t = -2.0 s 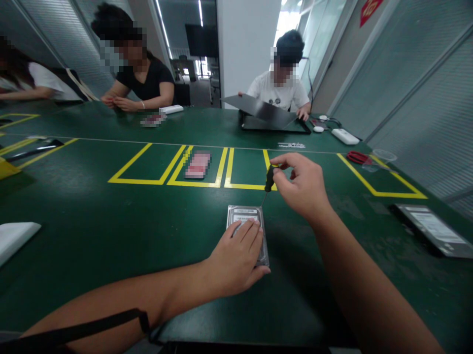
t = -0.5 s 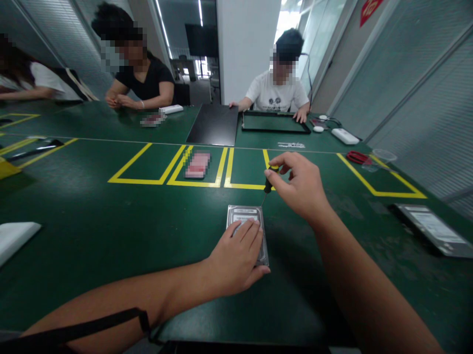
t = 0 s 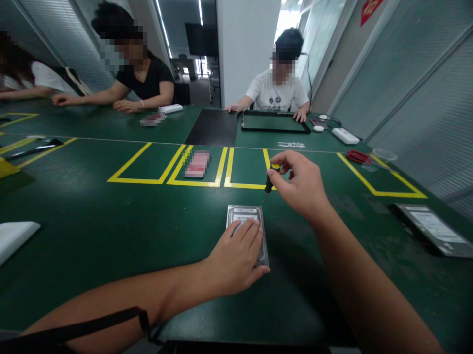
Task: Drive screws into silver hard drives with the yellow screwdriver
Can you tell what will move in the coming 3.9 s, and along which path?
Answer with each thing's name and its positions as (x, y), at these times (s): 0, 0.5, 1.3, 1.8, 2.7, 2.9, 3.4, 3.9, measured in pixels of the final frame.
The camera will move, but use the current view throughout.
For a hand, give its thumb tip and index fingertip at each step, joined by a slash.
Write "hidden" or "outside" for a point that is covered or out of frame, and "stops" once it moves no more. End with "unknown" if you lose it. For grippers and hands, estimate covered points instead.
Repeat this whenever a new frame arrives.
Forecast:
yellow and black screwdriver: (269, 185) (269, 186) (289, 175) (287, 216) (283, 213) stops
left hand: (270, 270)/(264, 232) (269, 270)/(263, 232) (269, 270)/(263, 232) (270, 271)/(263, 232) (257, 276)/(264, 234) (257, 274)/(264, 233) (249, 276)/(263, 233) (248, 275)/(264, 234)
right hand: (273, 171)/(272, 166) (266, 181)/(267, 172) (283, 180)/(283, 172) (291, 216)/(278, 206) (291, 218)/(274, 210) (291, 218)/(274, 209) (292, 217)/(275, 210) (290, 221)/(276, 212)

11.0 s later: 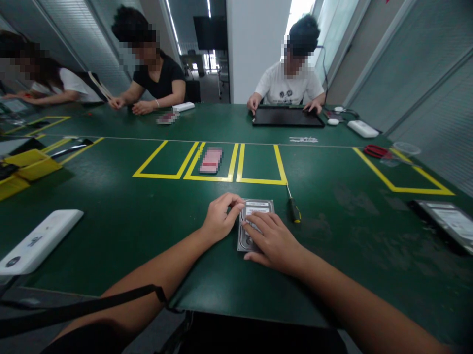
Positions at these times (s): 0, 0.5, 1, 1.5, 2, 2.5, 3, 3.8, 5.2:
yellow and black screwdriver: (293, 206) (293, 206) (293, 206) (293, 206) (293, 206) (293, 206) (293, 206) (291, 199) (262, 183)
small screw: (243, 206) (243, 204) (244, 206) (244, 212) (244, 215) stops
left hand: (242, 204)/(242, 207) (241, 206)/(243, 206) (241, 208)/(245, 208) (244, 211)/(245, 213) (244, 217)/(243, 218) (243, 217)/(242, 218) stops
right hand: (245, 257)/(242, 225) (245, 252)/(243, 223) (246, 251)/(244, 222) (247, 250)/(245, 222) (248, 249)/(247, 219) (250, 247)/(248, 220) (250, 247)/(248, 219) (285, 206)/(291, 202) (265, 171)/(268, 165)

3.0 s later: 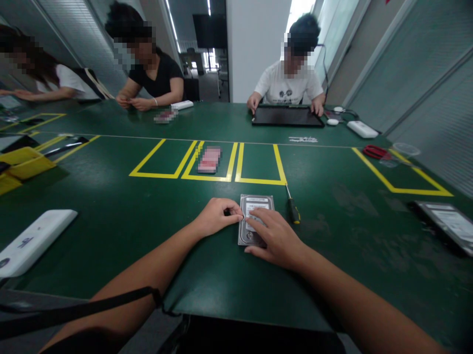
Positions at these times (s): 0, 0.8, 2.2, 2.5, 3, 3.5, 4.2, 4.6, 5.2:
yellow and black screwdriver: (292, 206) (291, 200) (262, 184) (253, 192) (249, 192) (248, 194) (245, 199) stops
right hand: (248, 249)/(246, 220) (284, 207)/(290, 203) (264, 171)/(267, 165) (254, 185)/(255, 178) (249, 189)/(250, 182) (250, 194)/(247, 174) (253, 189)/(248, 181) (250, 188)/(248, 185) (254, 189)/(248, 185)

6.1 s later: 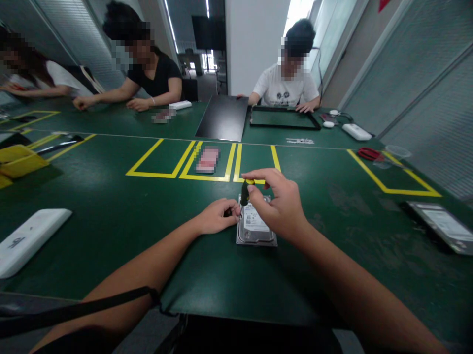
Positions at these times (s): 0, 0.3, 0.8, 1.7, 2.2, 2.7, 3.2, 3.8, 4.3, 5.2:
yellow and black screwdriver: (244, 199) (244, 199) (245, 199) (244, 197) (243, 197) (243, 198) (243, 199) (244, 193) (267, 182) (302, 208)
left hand: (239, 219)/(238, 218) (239, 219)/(238, 218) (239, 219)/(236, 217) (239, 218)/(237, 217) (235, 218)/(236, 217) (236, 218)/(237, 218) (236, 218)/(237, 217) (234, 208)/(234, 213) stops
right hand: (253, 187)/(245, 180) (246, 186)/(247, 185) (246, 186)/(249, 183) (245, 190)/(244, 181) (246, 189)/(243, 182) (246, 188)/(242, 185) (243, 191)/(241, 185) (241, 199)/(237, 183) (262, 185)/(258, 171) (304, 211)/(295, 201)

